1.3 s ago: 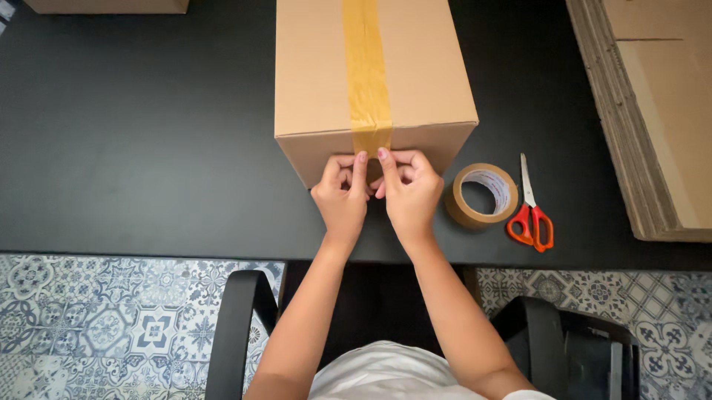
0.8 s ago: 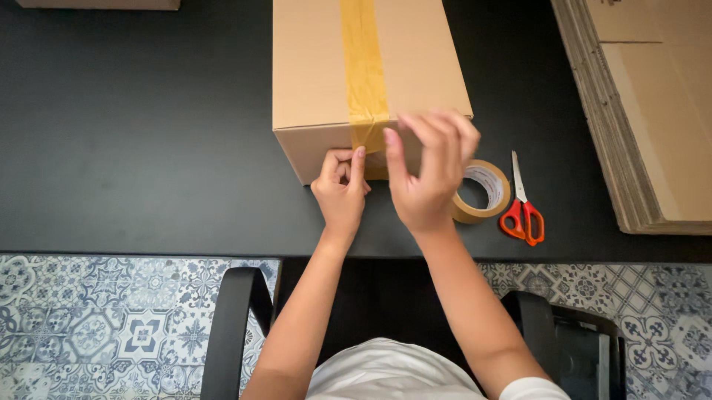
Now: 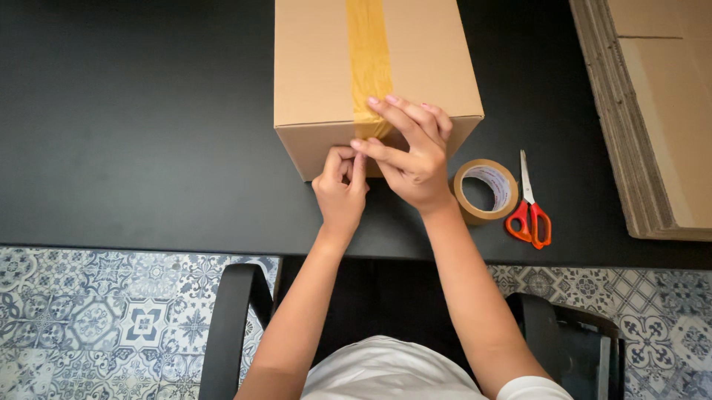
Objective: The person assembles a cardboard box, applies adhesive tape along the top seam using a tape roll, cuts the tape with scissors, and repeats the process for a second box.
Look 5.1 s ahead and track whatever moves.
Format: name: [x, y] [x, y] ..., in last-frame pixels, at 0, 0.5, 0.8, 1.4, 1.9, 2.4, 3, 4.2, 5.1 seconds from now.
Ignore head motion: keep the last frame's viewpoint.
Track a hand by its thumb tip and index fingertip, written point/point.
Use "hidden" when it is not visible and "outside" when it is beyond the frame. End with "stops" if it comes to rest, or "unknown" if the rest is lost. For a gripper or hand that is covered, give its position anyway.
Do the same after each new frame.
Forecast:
left hand: [361, 152]/[362, 159] [368, 156]/[365, 165] [367, 156]/[363, 165] [358, 163]/[345, 173] [387, 121]/[373, 93] [384, 133]/[374, 95] [385, 133]/[373, 94] [399, 141]/[377, 97] [401, 133]/[375, 100]
right hand: [364, 137]/[351, 142] [376, 133]/[375, 108] [374, 135]/[374, 109] [373, 130]/[374, 108] [389, 120]/[380, 108] [381, 131]/[378, 110] [385, 129]/[379, 109] [385, 138]/[378, 111] [394, 133]/[397, 94]

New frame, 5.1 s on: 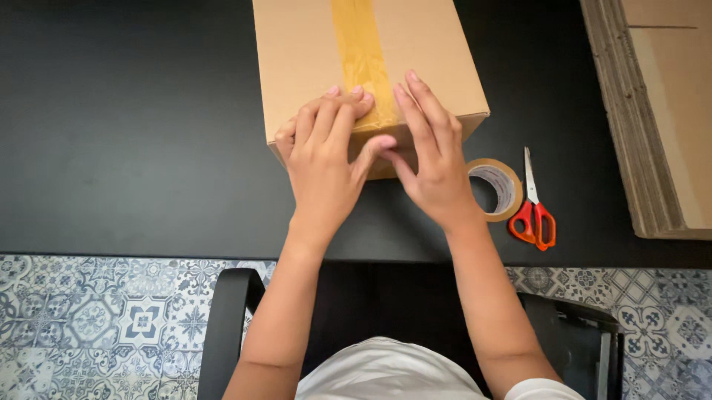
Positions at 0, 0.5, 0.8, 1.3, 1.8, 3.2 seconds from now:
taped cardboard box: [365, 82] [366, 73] [366, 79] [329, 92] [269, 61] outside
left hand: [400, 139]/[372, 103] [360, 115]/[370, 109] [343, 120]/[367, 106] [285, 122]/[317, 118] [89, 84]/[60, 34] outside
right hand: [393, 137]/[396, 96] [372, 111]/[384, 72] [401, 109]/[388, 68] [454, 109]/[441, 86] [408, 84]/[463, 24] outside

